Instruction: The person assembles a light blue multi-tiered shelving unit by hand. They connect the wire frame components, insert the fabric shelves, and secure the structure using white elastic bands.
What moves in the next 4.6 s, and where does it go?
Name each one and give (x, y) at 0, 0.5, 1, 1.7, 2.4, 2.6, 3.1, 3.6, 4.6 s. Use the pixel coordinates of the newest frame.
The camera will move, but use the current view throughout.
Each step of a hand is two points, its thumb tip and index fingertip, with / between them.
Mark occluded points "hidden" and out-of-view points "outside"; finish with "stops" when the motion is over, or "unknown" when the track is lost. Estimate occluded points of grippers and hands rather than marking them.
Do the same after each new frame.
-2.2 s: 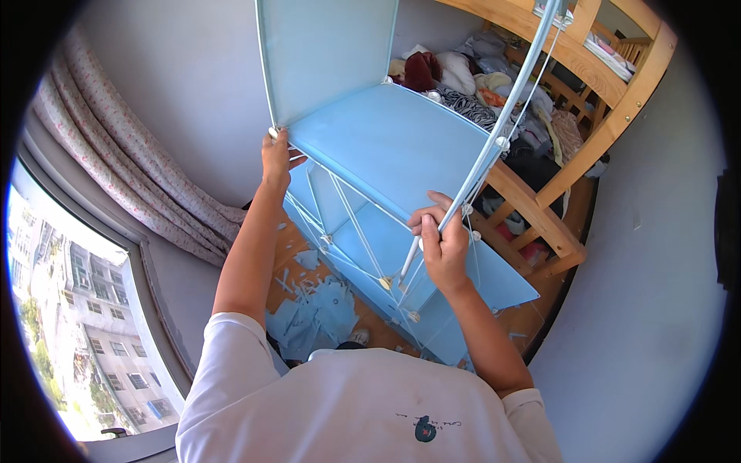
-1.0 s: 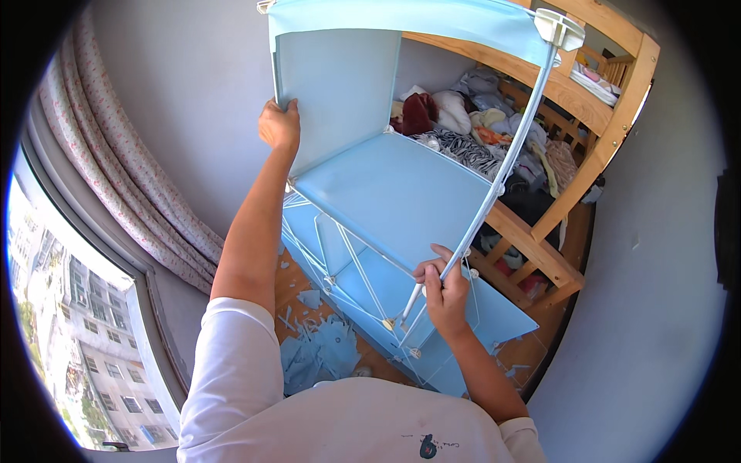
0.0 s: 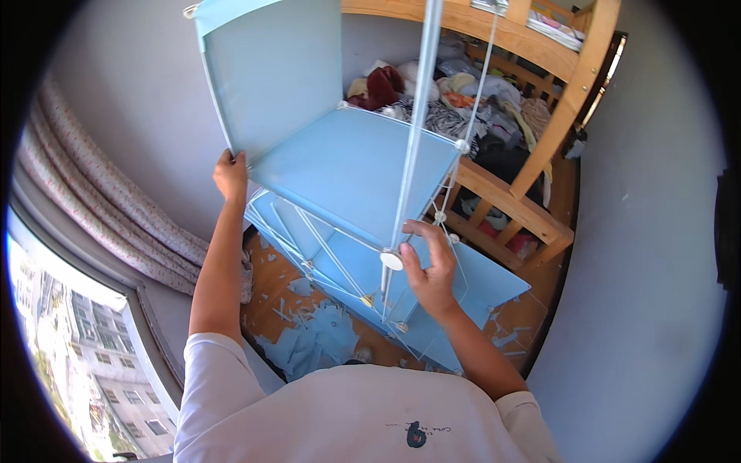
light blue cube shelving unit: (353, 197) (367, 208) (350, 211) (298, 157) (244, 148) (240, 148) (246, 145) stops
left hand: (243, 153)/(236, 152) (287, 195)/(279, 180) (298, 199)/(297, 191) (235, 54)/(223, 43) (235, 48)/(236, 45) (235, 49)/(236, 46) (238, 50)/(238, 45) (237, 53)/(236, 46) (244, 51)/(241, 45)
right hand: (405, 245)/(410, 226) (425, 243)/(426, 227) (384, 252)/(399, 220) (433, 253)/(470, 224) (223, 14)/(239, 15) (211, 8)/(232, 2) outside (209, 19)/(223, 10) (224, 18)/(240, 6)

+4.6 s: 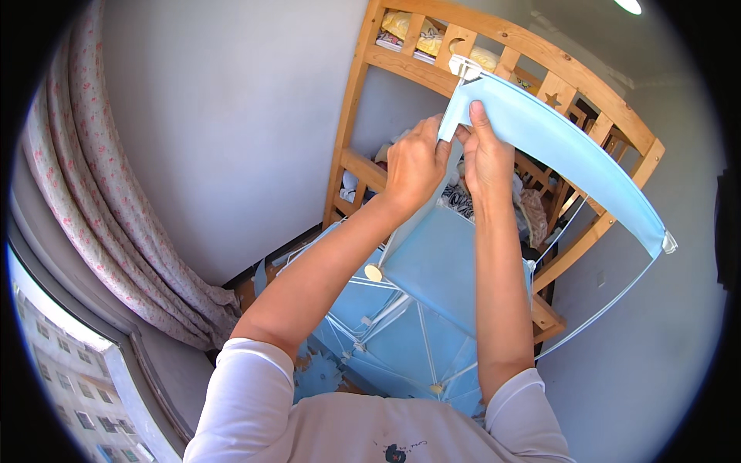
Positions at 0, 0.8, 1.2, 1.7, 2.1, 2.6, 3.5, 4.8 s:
light blue cube shelving unit: (440, 266) (458, 284) (461, 292) (449, 304) (447, 300) (441, 308) (432, 311) (425, 301)
left hand: (447, 140)/(440, 127) (413, 272)/(414, 239) (418, 279)/(418, 244) (419, 272)/(412, 245) (416, 268)/(411, 250) (411, 265)/(406, 254) (387, 267)/(367, 257) (368, 266)/(341, 246)
right hand: (477, 102)/(480, 91) (468, 155)/(472, 145) (471, 157)/(479, 145) (451, 171)/(469, 152) (448, 262)/(469, 232) (465, 332)/(464, 314) (492, 388)/(498, 376) (434, 396)/(433, 395)

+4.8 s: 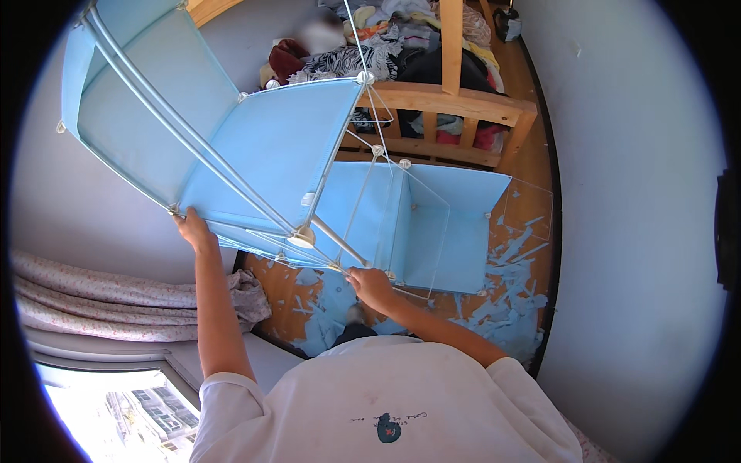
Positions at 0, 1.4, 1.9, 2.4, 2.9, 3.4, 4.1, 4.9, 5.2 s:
light blue cube shelving unit: (295, 185) (354, 229) stops
left hand: (190, 209)/(176, 209) (251, 290)/(244, 286) (347, 308)/(347, 307) (458, 313)/(456, 300) (473, 260)/(467, 245) (435, 333)/(417, 328) (440, 336)/(424, 342) (492, 166)/(486, 164) (492, 168)/(488, 182)
right hand: (348, 278)/(350, 276) (467, 390)/(466, 390) (491, 381)/(489, 383) (558, 386)/(554, 386) (549, 401)/(546, 401) (556, 383)/(552, 385) (565, 339)/(561, 343) (558, 270)/(557, 270) (544, 255)/(544, 256)

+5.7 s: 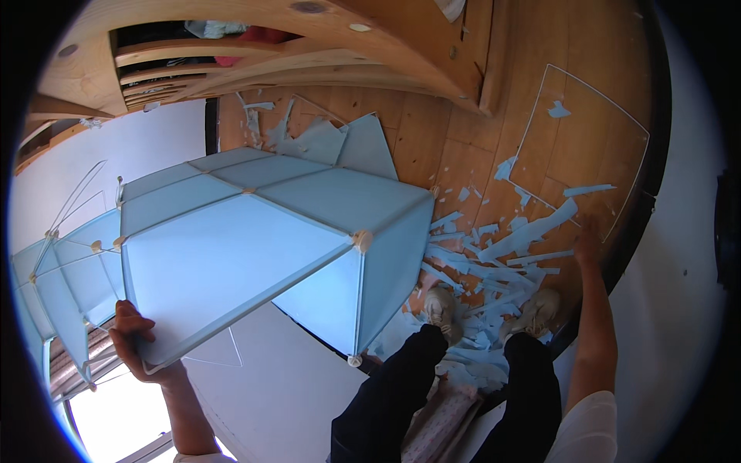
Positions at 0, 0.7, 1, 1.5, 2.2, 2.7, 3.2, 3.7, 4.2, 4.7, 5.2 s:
light blue cube shelving unit: (197, 249) (197, 249) (197, 249) (197, 249) (197, 249) (197, 249) (197, 249) (197, 249) (197, 249) (185, 232) (169, 226)
bare white square wire frame: (579, 150) (569, 179) (553, 189) (493, 334) hidden outside (187, 430) (159, 439) (181, 409) (203, 347) (235, 320)
left hand: (112, 335)/(147, 334) (109, 337)/(143, 336) (114, 348)/(145, 334) (160, 307)/(150, 292) (274, 433)/(270, 418) (205, 432)/(233, 410) (189, 430)/(196, 414) (177, 431)/(169, 423) (143, 377)/(151, 365) (171, 323)/(184, 321) (191, 293)/(208, 295)
right hand: (583, 237)/(585, 215) (565, 254)/(566, 252) (546, 262)/(548, 260) (592, 365)/(593, 354) unknown

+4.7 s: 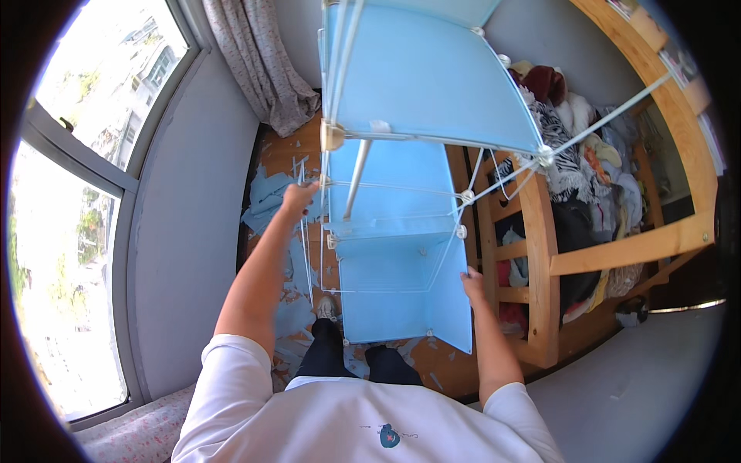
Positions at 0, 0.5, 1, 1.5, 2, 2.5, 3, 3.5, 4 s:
light blue cube shelving unit: (399, 191) (403, 170) (395, 167) (342, 164) (323, 175) (308, 182) (299, 177) (272, 190) (257, 208)
bare white square wire frame: (310, 237) (331, 250) (327, 254) (288, 256) (278, 267) (273, 270) (248, 288) (255, 280) (252, 326)
left hand: (317, 181)/(315, 190) (354, 207)/(341, 211) (335, 204)/(335, 211) (294, 211)/(289, 213) (265, 218)/(266, 222) (245, 220)/(250, 227) (211, 269)/(217, 270) (205, 243)/(210, 241) (197, 303)/(208, 297)
right hand: (461, 272)/(463, 267) (466, 231)/(465, 225) (459, 224)/(462, 219) (419, 202)/(421, 197) (381, 178)/(383, 176) (425, 262)/(428, 256) (422, 280)/(427, 283) (375, 324)/(382, 328) (330, 355)/(337, 350)

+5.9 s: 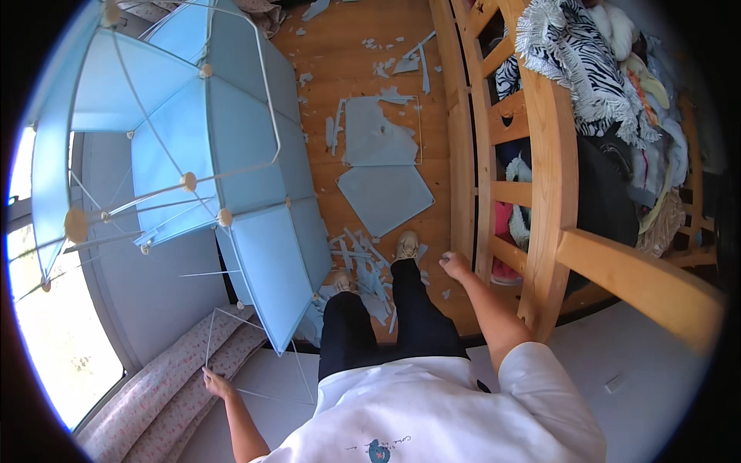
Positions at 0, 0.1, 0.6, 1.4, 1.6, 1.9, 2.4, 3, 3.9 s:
bare white square wire frame: (257, 359) (241, 344) hidden hidden hidden hidden hidden (255, 344) (288, 386)
torn light blue panel joined to an intact panel: (382, 160) (382, 160) (382, 160) (379, 154) (379, 155) (374, 155) (386, 163) (388, 205) (314, 445)
left hand: (202, 367)/(208, 368) (218, 371)/(228, 372) (203, 328)/(212, 330) (211, 335)/(219, 341) (211, 335)/(219, 340) (213, 338)/(222, 344) (218, 360)/(229, 363) (226, 375)/(210, 367) (243, 348)/(265, 329)
right hand: (439, 262)/(442, 257) (442, 234)/(445, 231) (423, 217)/(425, 213) (413, 164)/(417, 166) (411, 168)/(416, 166) (409, 164)/(414, 164) (407, 191)/(409, 189) (421, 230)/(421, 214) (389, 400)/(377, 400)

